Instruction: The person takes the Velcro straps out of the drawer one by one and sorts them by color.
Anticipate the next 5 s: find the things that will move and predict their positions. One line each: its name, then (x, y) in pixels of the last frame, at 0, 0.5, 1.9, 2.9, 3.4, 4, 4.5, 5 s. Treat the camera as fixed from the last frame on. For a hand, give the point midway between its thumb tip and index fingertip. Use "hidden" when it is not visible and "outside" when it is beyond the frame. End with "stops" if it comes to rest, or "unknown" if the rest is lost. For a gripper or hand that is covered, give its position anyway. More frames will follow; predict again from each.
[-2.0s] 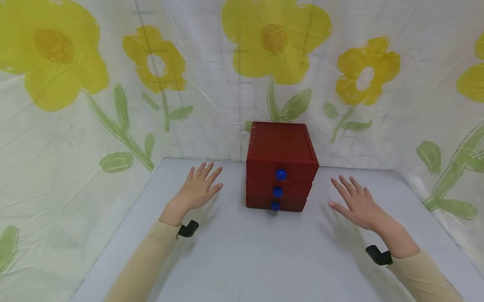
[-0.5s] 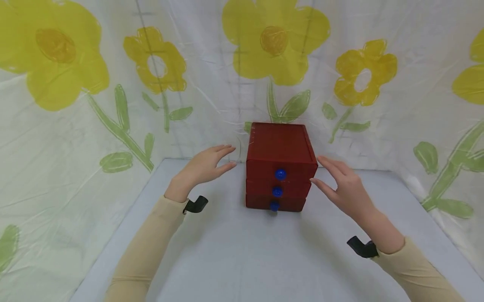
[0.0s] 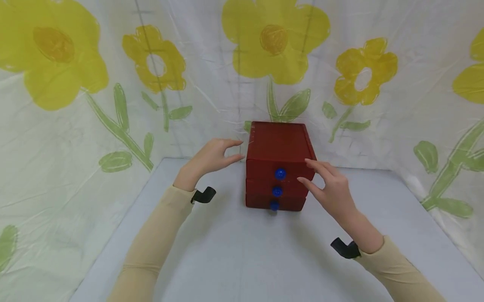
red top drawer with blue knob: (281, 171) (281, 171) (281, 170) (281, 175) (282, 181) (282, 187) (282, 191) (282, 194)
right hand: (301, 172) (290, 176) (277, 178) (277, 183) (277, 189) (277, 196) (278, 201) (278, 205)

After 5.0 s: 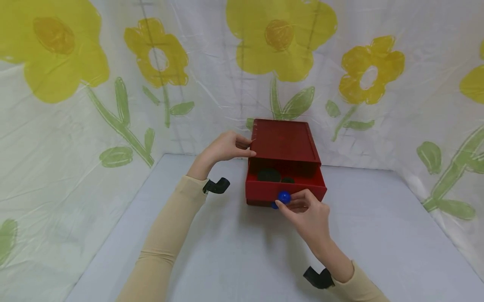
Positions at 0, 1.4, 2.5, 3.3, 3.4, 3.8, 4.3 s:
right hand: (280, 204) (282, 212) (296, 207) (306, 184) (304, 182) (298, 180) (287, 181)

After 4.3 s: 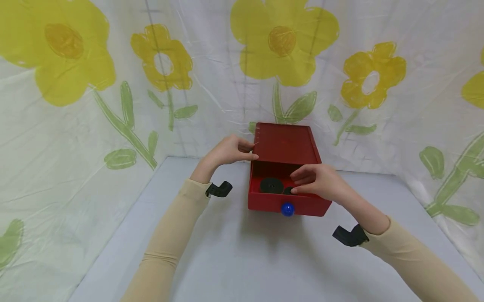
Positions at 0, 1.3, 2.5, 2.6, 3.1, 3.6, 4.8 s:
small black Velcro roll: (289, 191) (289, 191) (287, 192) (287, 193) (289, 192) (298, 186) (328, 175)
right hand: (289, 184) (287, 192) (288, 195) (288, 195) (288, 193) (296, 187) (327, 178)

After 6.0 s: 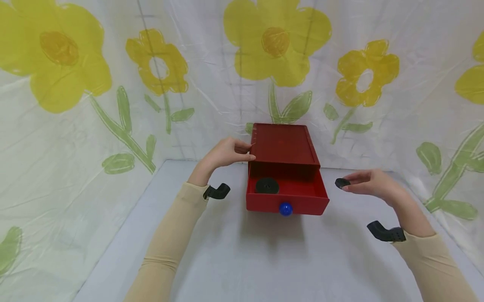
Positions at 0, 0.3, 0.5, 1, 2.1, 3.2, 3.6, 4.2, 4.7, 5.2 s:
small black Velcro roll: (343, 183) (343, 186) (343, 187) (341, 190) (339, 194) (337, 199) stops
right hand: (341, 184) (342, 187) (341, 189) (339, 191) (338, 195) (336, 201) (335, 202) (336, 202) (341, 195) (340, 186)

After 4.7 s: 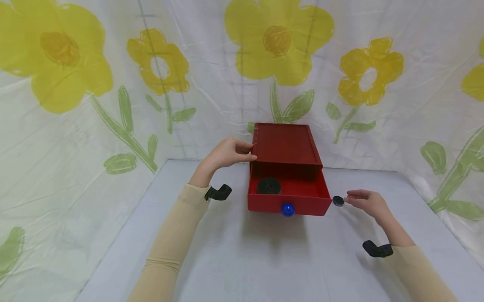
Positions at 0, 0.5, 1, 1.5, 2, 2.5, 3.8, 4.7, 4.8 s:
right hand: (343, 196) (343, 186) (337, 178) (320, 173) (307, 171) (282, 177) (268, 186) stops

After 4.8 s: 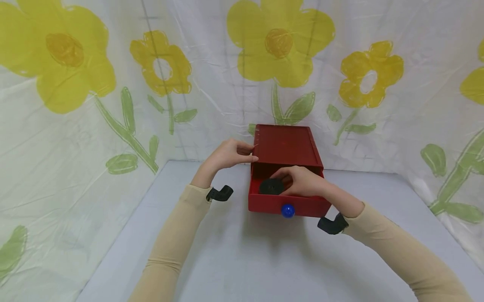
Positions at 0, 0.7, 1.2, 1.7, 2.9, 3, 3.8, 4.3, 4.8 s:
large black Velcro roll: (271, 186) (282, 181) (295, 177) (309, 174) (341, 174) (343, 175) (350, 185) (356, 190) (359, 193)
right hand: (272, 188) (282, 182) (296, 179) (310, 175) (341, 175) (343, 175) (350, 186) (355, 192) (357, 194)

